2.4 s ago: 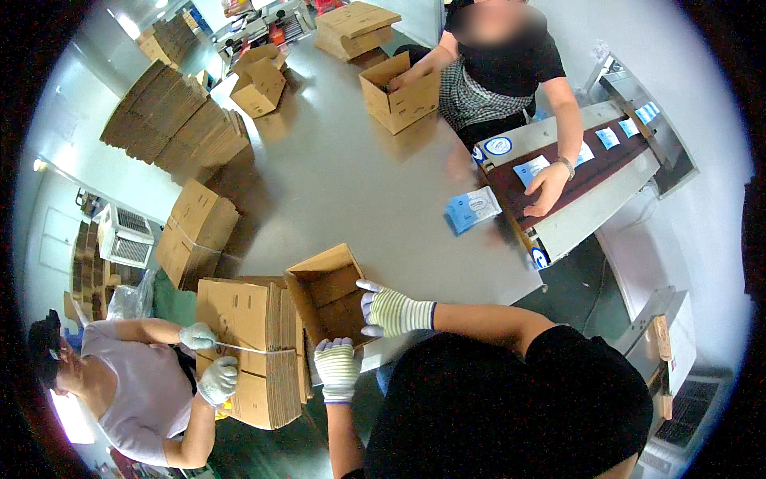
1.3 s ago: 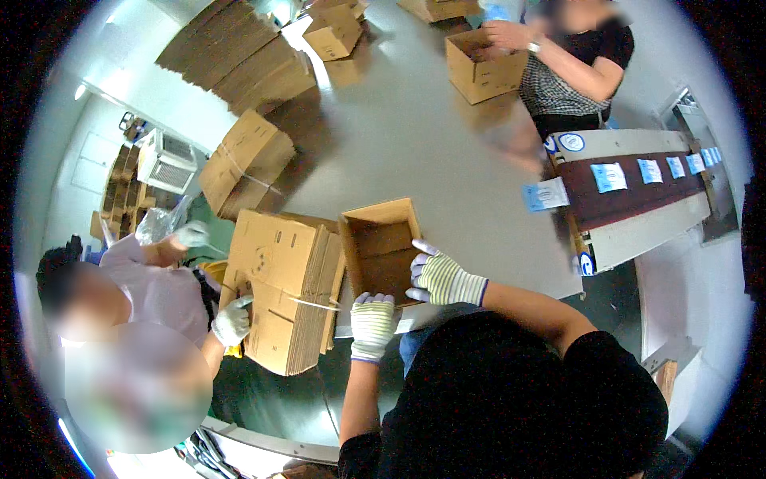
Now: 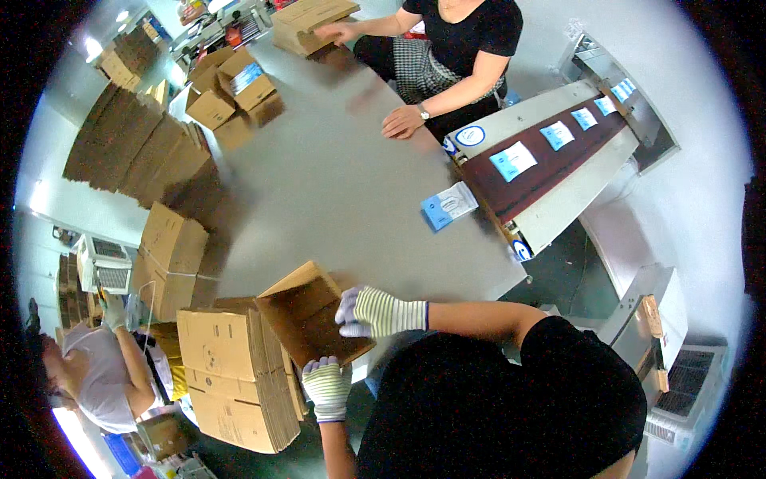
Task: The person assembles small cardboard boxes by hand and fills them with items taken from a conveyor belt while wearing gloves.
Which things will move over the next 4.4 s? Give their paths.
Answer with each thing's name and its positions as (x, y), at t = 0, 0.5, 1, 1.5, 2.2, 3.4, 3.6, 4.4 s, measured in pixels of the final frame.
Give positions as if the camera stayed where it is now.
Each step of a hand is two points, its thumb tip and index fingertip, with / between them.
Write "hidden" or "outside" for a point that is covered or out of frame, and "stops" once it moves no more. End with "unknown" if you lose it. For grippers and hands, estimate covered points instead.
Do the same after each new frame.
bunch of blue and white packets: (449, 206) (449, 206) (446, 203) (433, 255) (329, 338) (353, 337) stops
bunch of blue and white packets: hidden hidden hidden hidden (449, 207) (449, 207) (447, 205) (443, 228)
left hand: (347, 365)/(336, 365) (350, 362)/(339, 365) (352, 363)/(341, 365) (354, 357)/(344, 358) (374, 361)/(372, 360) (366, 363)/(363, 362) stops
right hand: (347, 333)/(350, 323) (421, 222)/(428, 215) (450, 189)/(451, 184) (444, 271)/(436, 245) (341, 341)/(328, 329) (456, 227)/(450, 214) (462, 196)/(458, 185) (453, 236)/(448, 215)

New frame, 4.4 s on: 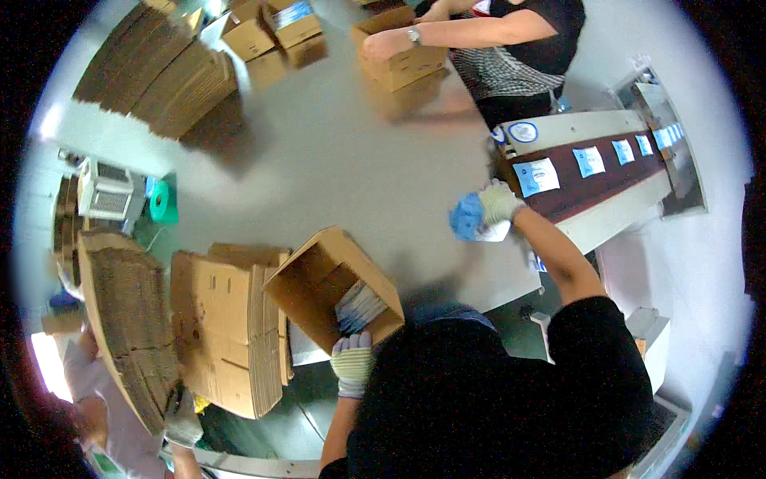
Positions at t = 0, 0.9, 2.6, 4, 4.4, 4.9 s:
small cardboard box: (334, 291) (341, 274) (325, 288) (339, 268) (339, 231) (258, 55)
bunch of blue and white packets: (476, 217) (342, 292) (342, 295) hidden hidden hidden
bunch of blue and white packets: hidden (489, 208) (487, 196) (308, 287) hidden hidden
left hand: (368, 341)/(364, 341) (374, 340)/(372, 336) (364, 340)/(357, 334) (370, 332)/(367, 327) (348, 332)/(337, 319) (308, 384)/(310, 382)
right hand: (483, 227)/(483, 204) (350, 301)/(338, 286) (505, 181)/(496, 167) (348, 305)/(336, 288) (362, 278)/(364, 270) (279, 255)/(287, 248)

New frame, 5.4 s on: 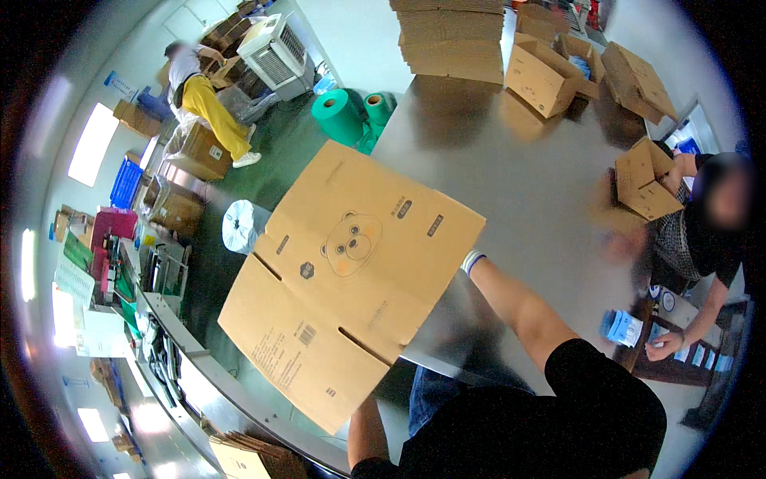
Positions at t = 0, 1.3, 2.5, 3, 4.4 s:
small cardboard box: (347, 281) hidden (609, 398) (586, 391) (574, 367)
left hand: (340, 353)/(349, 350) (514, 465)/(493, 444) (505, 368)/(492, 349) (517, 350)/(508, 344) (488, 378)/(485, 371)
right hand: (445, 221)/(439, 229) (679, 300)/(667, 285) (563, 345)/(588, 314) (543, 336)/(558, 312) (527, 364)/(538, 349)

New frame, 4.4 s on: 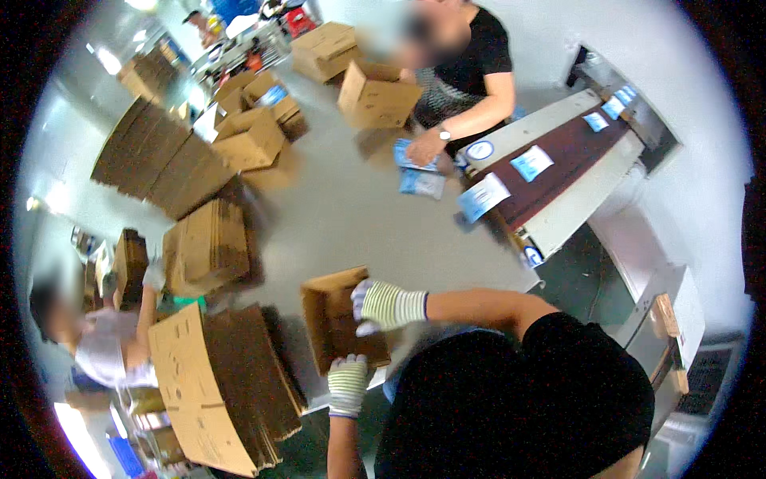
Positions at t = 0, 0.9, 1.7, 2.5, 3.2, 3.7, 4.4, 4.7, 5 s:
left hand: (369, 368)/(360, 366) (349, 375)/(344, 376) (363, 371)/(354, 371) stops
right hand: (363, 339)/(368, 319) (362, 362)/(369, 349) (365, 359)/(366, 347) (366, 359)/(372, 347) (364, 359)/(367, 347) (362, 360)/(366, 348) (364, 362)/(367, 351) (361, 361)/(366, 350) (372, 308)/(373, 299)

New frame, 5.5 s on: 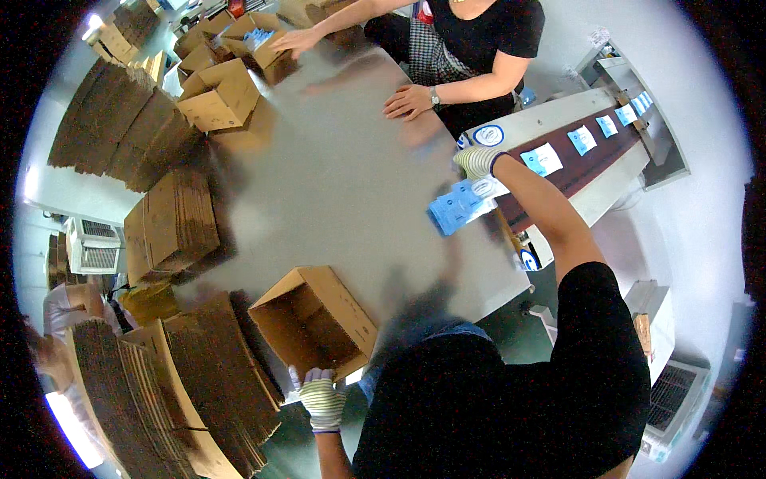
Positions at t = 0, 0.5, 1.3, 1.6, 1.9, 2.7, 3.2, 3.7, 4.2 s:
bunch of blue and white packets: (462, 205) (426, 272) (317, 358) (344, 342) (333, 340) (333, 340) hidden hidden hidden
bunch of blue and white packets: hidden hidden (455, 218) (455, 218) (455, 218) (446, 226) (322, 360) (320, 331) (323, 332)
left hand: (340, 380)/(333, 378) (342, 374)/(335, 371) (363, 363)/(359, 358) (372, 369)/(369, 367) (360, 371)/(353, 365) (355, 376)/(352, 372) (364, 374)/(360, 370) (368, 371)/(363, 367) (353, 368)/(348, 364)
right hand: (464, 179)/(458, 171) (437, 288)/(436, 265) (329, 356)/(309, 342) (341, 346)/(329, 337) (360, 373)/(336, 358) (453, 233)/(453, 215) (348, 362)/(317, 339) (351, 365)/(333, 355) (442, 268)/(437, 249)

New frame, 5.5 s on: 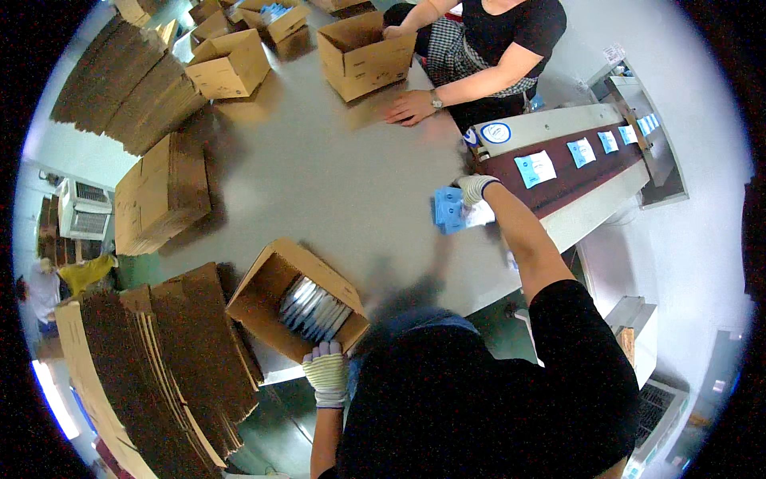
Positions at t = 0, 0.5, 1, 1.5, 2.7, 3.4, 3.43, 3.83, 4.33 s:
small cardboard box: (297, 302) (299, 300) (301, 299) (286, 238) (221, 96) stops
small cardboard box: (84, 389) (84, 389) (84, 389) (84, 389) (124, 444) (329, 302) (331, 305) (318, 321) (345, 320)
bunch of blue and white packets: (461, 210) (418, 266) (293, 292) hidden hidden hidden hidden hidden hidden
left hand: (342, 351)/(335, 347) (344, 346)/(342, 344) (343, 357)/(339, 350) (293, 367)/(279, 353) outside (259, 369)/(254, 367) (257, 368)/(254, 368) (267, 368)/(258, 368) (368, 340)/(351, 344)
right hand: (464, 208)/(462, 197) (427, 286)/(421, 262) (306, 322)/(286, 304) (298, 286)/(294, 280) (107, 311)/(99, 280) (396, 165)/(388, 146) (379, 185)/(384, 157) (352, 280)/(343, 214) (360, 296)/(348, 262)

